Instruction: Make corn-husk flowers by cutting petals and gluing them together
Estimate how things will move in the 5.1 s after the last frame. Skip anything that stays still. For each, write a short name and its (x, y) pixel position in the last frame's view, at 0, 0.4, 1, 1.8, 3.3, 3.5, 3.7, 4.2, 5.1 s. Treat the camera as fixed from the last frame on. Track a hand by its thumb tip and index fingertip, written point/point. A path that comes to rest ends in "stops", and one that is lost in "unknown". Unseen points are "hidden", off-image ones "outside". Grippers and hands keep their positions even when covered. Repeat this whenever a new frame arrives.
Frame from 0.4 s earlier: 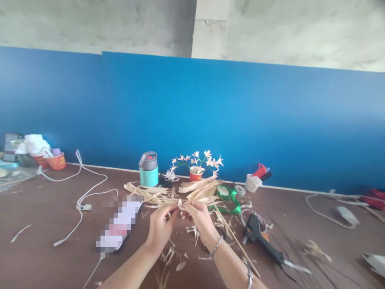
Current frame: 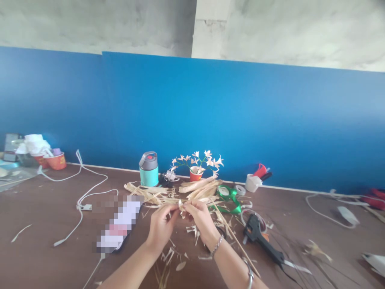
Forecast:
small corn-husk flower: (180, 206) (181, 205) (180, 206) (181, 206) (182, 215) (185, 220) (185, 221) (182, 218) (180, 206)
left hand: (178, 210)/(181, 211) (178, 210)/(180, 210) (178, 210)/(181, 210) (179, 210)/(182, 212) (185, 224)/(186, 224) (185, 228)/(187, 230) (189, 231)/(189, 235) (190, 228)/(190, 233) (177, 210)/(179, 214)
right hand: (184, 206)/(183, 212) (184, 206)/(183, 212) (183, 207)/(182, 212) (186, 208)/(183, 213) (191, 222)/(185, 220) (193, 225)/(187, 227) (191, 225)/(185, 227) (185, 218)/(183, 218) (189, 200)/(188, 200)

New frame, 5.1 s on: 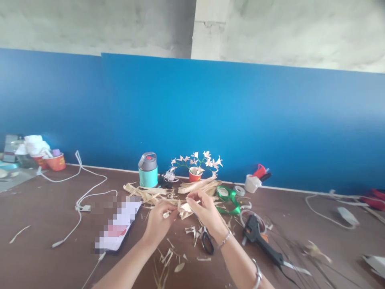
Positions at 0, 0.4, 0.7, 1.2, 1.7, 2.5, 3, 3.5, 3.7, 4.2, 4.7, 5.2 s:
right hand: (188, 200)/(187, 201) (183, 209)/(183, 211) (185, 209)/(183, 212) (185, 209)/(184, 212) (184, 210)/(181, 212) (179, 214)/(177, 217) (181, 213)/(177, 211) (186, 207)/(182, 199) (186, 208)/(181, 206) (184, 209)/(181, 211) (189, 206)/(185, 199) (187, 206)/(183, 207)

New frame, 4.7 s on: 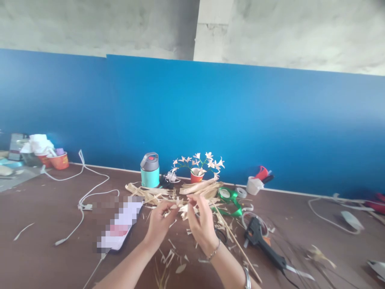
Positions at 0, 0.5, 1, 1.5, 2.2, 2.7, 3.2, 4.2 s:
right hand: (191, 207)/(187, 200) (189, 208)/(184, 208) (188, 209)/(183, 210) (187, 209)/(182, 212) (188, 208)/(184, 210) (188, 209)/(183, 211) (186, 210)/(181, 210) (184, 207)/(186, 214)

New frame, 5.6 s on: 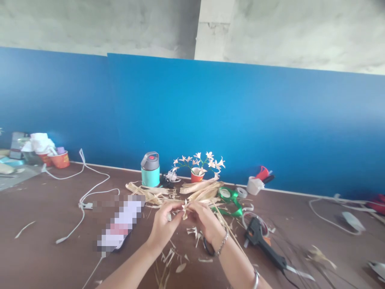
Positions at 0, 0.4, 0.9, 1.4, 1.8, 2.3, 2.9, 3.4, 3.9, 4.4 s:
left hand: (182, 212)/(184, 207) (184, 212)/(184, 212) (186, 214)/(184, 217) (184, 212)/(181, 214) (185, 214)/(182, 214) (179, 216)/(179, 215) (178, 216)/(176, 218) (180, 206)/(180, 208) (181, 210)/(181, 214) (182, 208)/(180, 212)
right hand: (188, 207)/(189, 213) (188, 208)/(189, 214) (188, 208)/(186, 215) (185, 209)/(185, 211) (186, 211)/(185, 214) (185, 215)/(185, 217) (185, 216)/(184, 218) (188, 210)/(190, 216) (188, 206)/(187, 209) (203, 217)/(203, 221)

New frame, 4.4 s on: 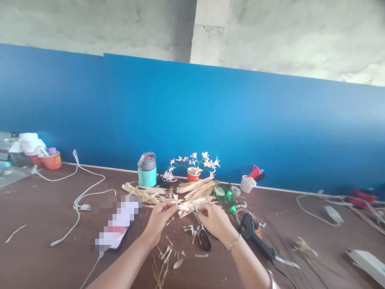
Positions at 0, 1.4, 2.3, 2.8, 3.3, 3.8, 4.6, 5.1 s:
black hot glue gun: (251, 232) (251, 232) (251, 232) (251, 232) (252, 227) (224, 217) (197, 228) (196, 228)
left hand: (179, 206)/(177, 211) (185, 213)/(183, 214) (182, 210)/(181, 212) (183, 212)/(180, 214) (184, 214)/(182, 217) stops
right hand: (199, 215)/(199, 218) (186, 205)/(187, 206) (217, 218)/(211, 219) (245, 217)/(238, 219) (260, 238)/(255, 230) (225, 221)/(221, 216) (199, 236)/(198, 233) (200, 236)/(200, 235)

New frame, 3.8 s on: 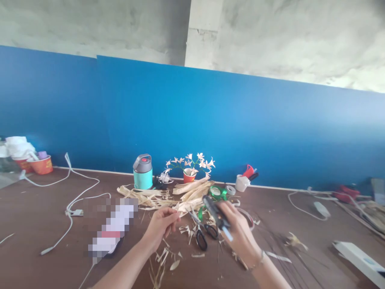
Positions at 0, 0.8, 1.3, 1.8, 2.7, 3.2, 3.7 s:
black hot glue gun: (218, 216) (192, 229) stops
right hand: (221, 220)/(217, 216) (196, 236)/(194, 234) (197, 236)/(197, 236) stops

